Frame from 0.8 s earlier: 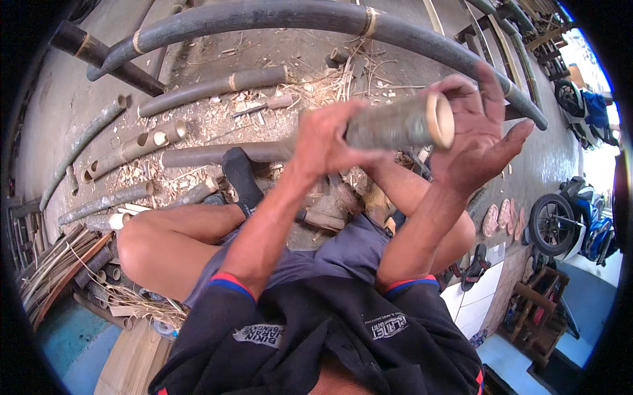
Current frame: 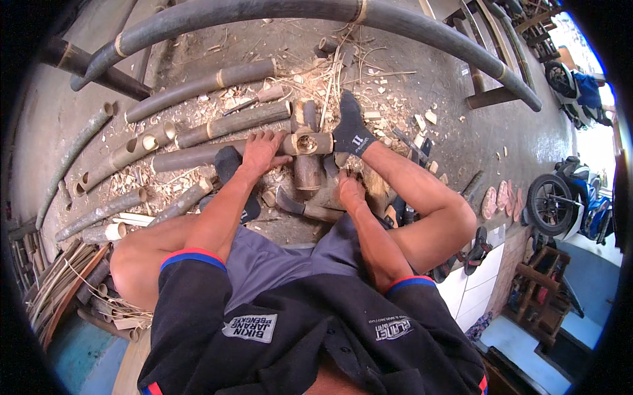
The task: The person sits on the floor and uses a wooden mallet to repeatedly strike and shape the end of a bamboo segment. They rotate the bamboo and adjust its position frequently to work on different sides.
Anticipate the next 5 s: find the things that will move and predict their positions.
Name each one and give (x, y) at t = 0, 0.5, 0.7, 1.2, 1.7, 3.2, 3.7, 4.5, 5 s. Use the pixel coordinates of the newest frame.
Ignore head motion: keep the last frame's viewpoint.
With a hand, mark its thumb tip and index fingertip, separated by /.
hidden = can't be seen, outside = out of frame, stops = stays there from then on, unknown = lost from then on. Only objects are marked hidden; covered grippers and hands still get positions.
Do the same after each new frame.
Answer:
dark bamboo pole with a hole near one end: (242, 150) (241, 156) (242, 158) (244, 160) (246, 162) (237, 162) stops
carving knife with wooden handle: (342, 173) (335, 171) (319, 166) (326, 164) (338, 150) (279, 136) (326, 166) (333, 142) (290, 169)
left hand: (288, 157)/(283, 129) (290, 161)/(280, 136) (302, 154)/(284, 135) (314, 150)/(286, 139) (314, 145)/(287, 141) (286, 142)/(279, 141) (311, 150)/(283, 138) (309, 150)/(287, 138) (287, 157)/(280, 144)
right hand: (335, 189)/(344, 175) (327, 169)/(327, 165) (310, 166)/(311, 165) (319, 168)/(318, 171) (332, 155)/(335, 161) (281, 123)/(279, 125) (318, 171)/(320, 169) (330, 156)/(331, 153) (283, 155)/(285, 159)

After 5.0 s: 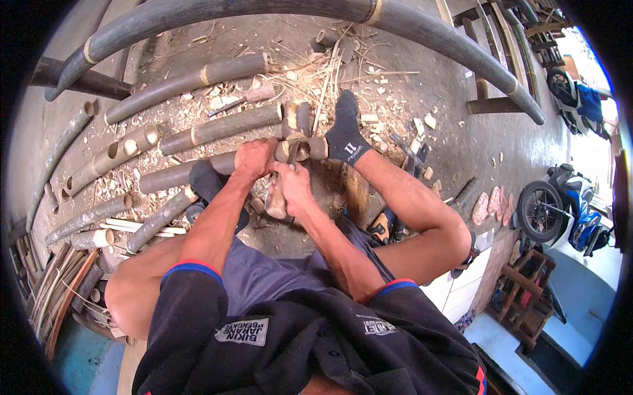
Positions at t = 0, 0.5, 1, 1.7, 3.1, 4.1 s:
carving knife with wooden handle: (284, 178) (298, 176) (335, 150) (311, 181) (315, 178) (323, 179)
left hand: (281, 161)/(274, 146) (284, 164)/(274, 143) (289, 169)/(277, 147) (295, 165)/(278, 140) (307, 162)/(280, 143) (311, 173)/(287, 139)
right hand: (277, 163)/(279, 166) (290, 160)/(292, 165) (324, 160)/(329, 156) (311, 167)/(307, 174) (308, 164)/(302, 180) (317, 176)/(326, 194)

